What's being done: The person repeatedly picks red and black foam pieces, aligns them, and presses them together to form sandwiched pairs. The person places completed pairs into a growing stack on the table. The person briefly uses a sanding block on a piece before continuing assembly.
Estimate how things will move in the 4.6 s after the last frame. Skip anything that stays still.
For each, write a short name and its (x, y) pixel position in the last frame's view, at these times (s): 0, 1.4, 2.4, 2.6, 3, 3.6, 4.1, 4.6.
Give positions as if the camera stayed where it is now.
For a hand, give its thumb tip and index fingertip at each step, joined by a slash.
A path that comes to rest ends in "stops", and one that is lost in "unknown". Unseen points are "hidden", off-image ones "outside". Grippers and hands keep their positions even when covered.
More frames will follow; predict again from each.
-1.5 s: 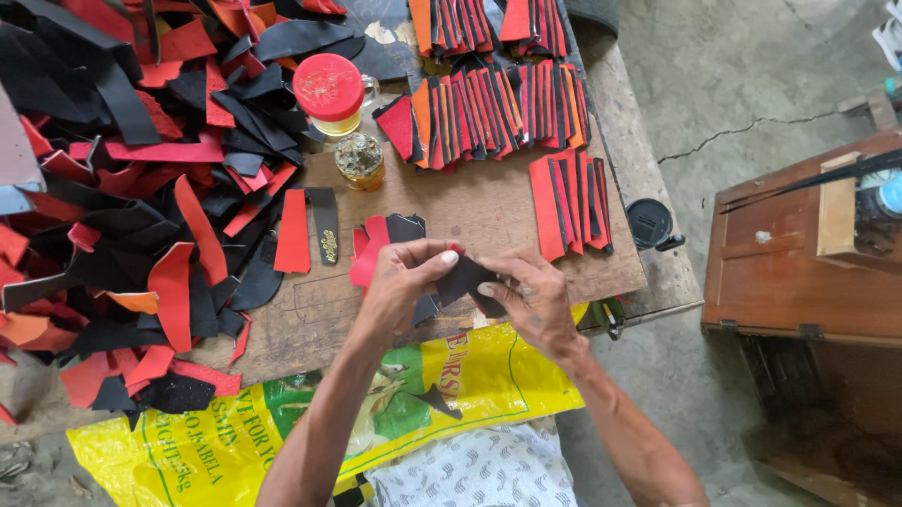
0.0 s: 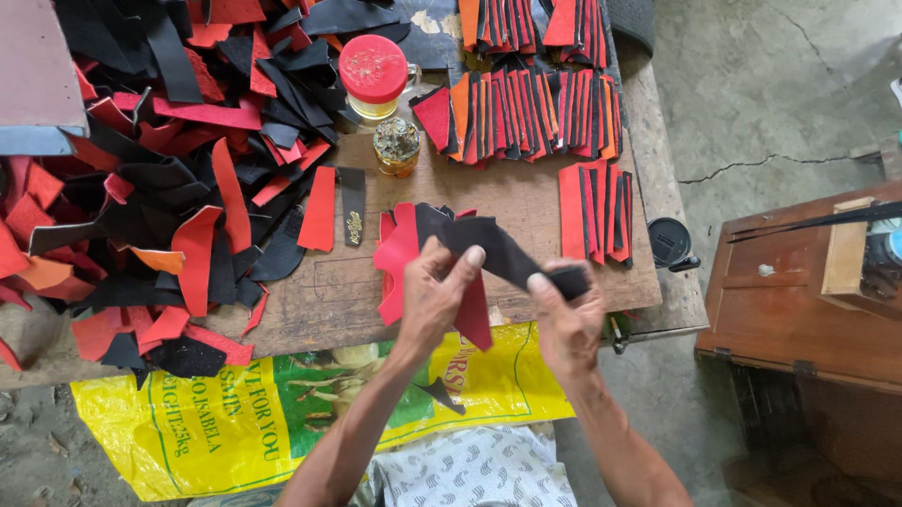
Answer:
red foam piece: (471, 303) (474, 261) (471, 247) (470, 249) (470, 250) stops
left hand: (481, 258)/(473, 272) (474, 303)/(482, 239) (484, 298)/(476, 226) (484, 299)/(472, 232) (482, 301)/(471, 231) (480, 298)/(471, 230) stops
right hand: (539, 283)/(553, 274) (508, 310)/(521, 238) (508, 288)/(520, 216) (506, 289)/(518, 217) (506, 291)/(517, 218) (502, 290)/(508, 231) (496, 297)/(500, 241) (494, 300)/(495, 242)

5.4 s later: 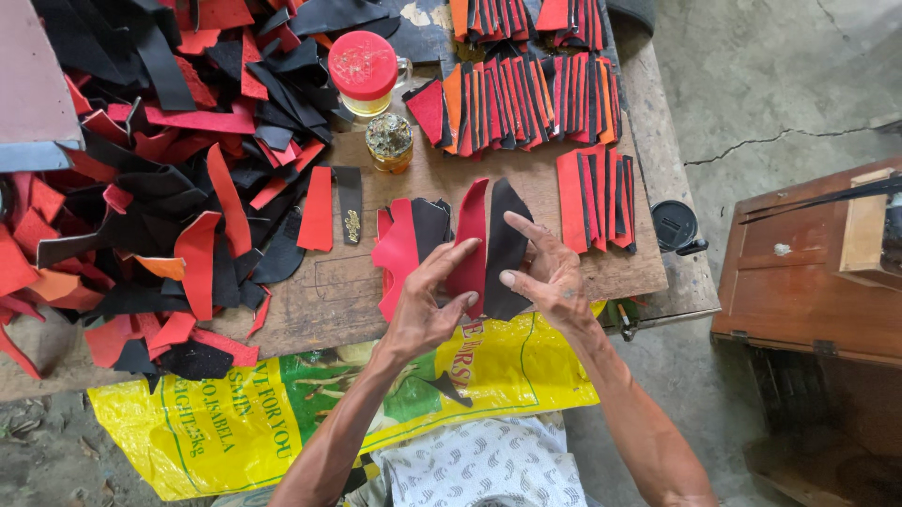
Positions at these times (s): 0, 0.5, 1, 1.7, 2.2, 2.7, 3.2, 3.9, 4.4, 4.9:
red foam piece: (469, 253) (473, 246) (466, 246) (472, 250) (467, 259) (419, 238) (488, 273) (487, 267) (486, 266) (478, 261)
black foam piece: (506, 248) (507, 248) (504, 247) (499, 250) (500, 258) (526, 255) (527, 258) (520, 259) (522, 258) (514, 252)
left hand: (473, 300)/(477, 238) (473, 298)/(480, 240) (467, 291)/(470, 230) (457, 281)/(436, 221) (450, 284)/(451, 254) (438, 265)/(424, 225) (493, 309)/(484, 241) (490, 306)/(486, 236) (491, 306)/(487, 235) (485, 299)/(485, 239)
right hand: (503, 279)/(508, 218) (507, 275)/(511, 214) (491, 296)/(489, 249) (498, 300)/(487, 260) (498, 309)/(489, 262) (511, 299)/(516, 250) (523, 308)/(525, 224) (516, 299)/(520, 218) (516, 298)/(519, 218) (509, 298)/(507, 241)

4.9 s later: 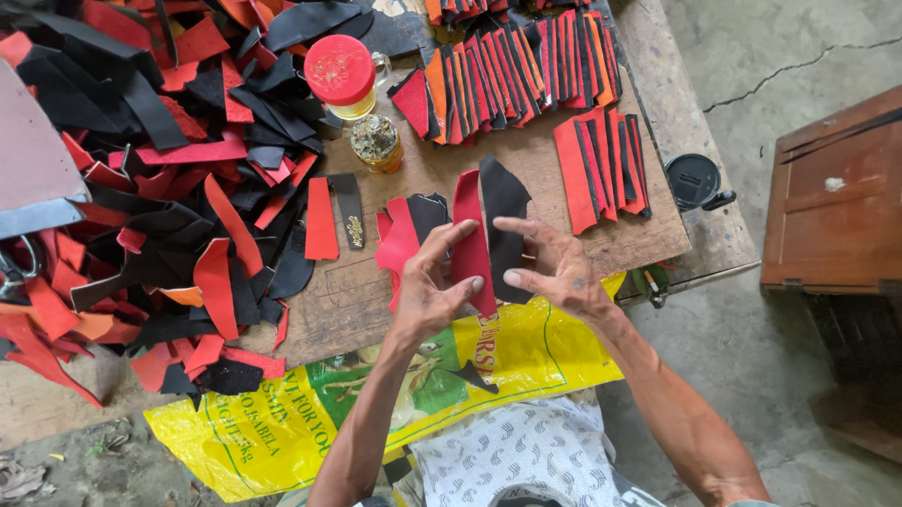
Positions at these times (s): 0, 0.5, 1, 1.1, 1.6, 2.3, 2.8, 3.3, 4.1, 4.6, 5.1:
red foam piece: (471, 245) (463, 236) (463, 238) (463, 238) (464, 240) (474, 252) (454, 239) stops
black foam piece: (507, 231) (503, 220) (500, 222) (500, 222) (501, 225) (519, 251) (514, 220) (500, 221) (501, 217) (497, 220) (496, 222)
left hand: (484, 284)/(475, 222) (484, 284)/(468, 210) (482, 283)/(468, 211) (481, 282)/(467, 210) (479, 284)/(460, 211) (487, 284)/(472, 221) (474, 269)/(445, 207) (471, 279)/(444, 204) (469, 272)/(445, 204) (471, 273)/(447, 207) (473, 275)/(451, 209)
right hand: (507, 279)/(500, 220) (496, 289)/(486, 232) (499, 288)/(487, 228) (498, 287)/(485, 228) (494, 287)/(486, 228) (523, 239)/(523, 226) (495, 274)/(494, 238) (492, 285)/(486, 230) stops

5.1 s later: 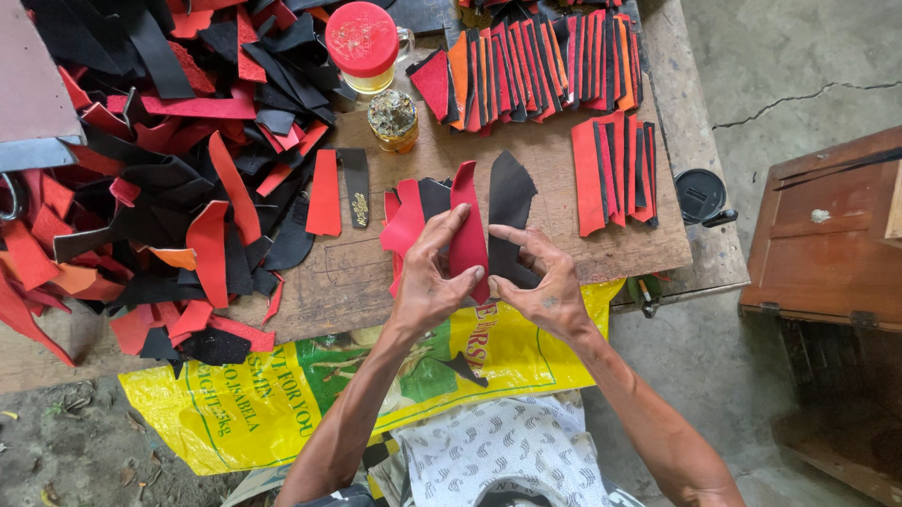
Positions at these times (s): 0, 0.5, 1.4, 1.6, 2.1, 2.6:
red foam piece: (468, 234) (466, 237) (470, 239) (471, 240) (472, 249) (472, 256)
black foam piece: (509, 221) (510, 224) (511, 226) (511, 228) (510, 236) (509, 246)
left hand: (479, 272)/(465, 203) (475, 263)/(465, 208) (478, 259)/(466, 212) (478, 260)/(466, 213) (480, 265)/(476, 225) (479, 269)/(476, 227)
right hand: (491, 283)/(491, 228) (494, 274)/(493, 233) (496, 268)/(497, 237) (498, 267)/(499, 237) (495, 271)/(493, 242) (496, 277)/(493, 247)

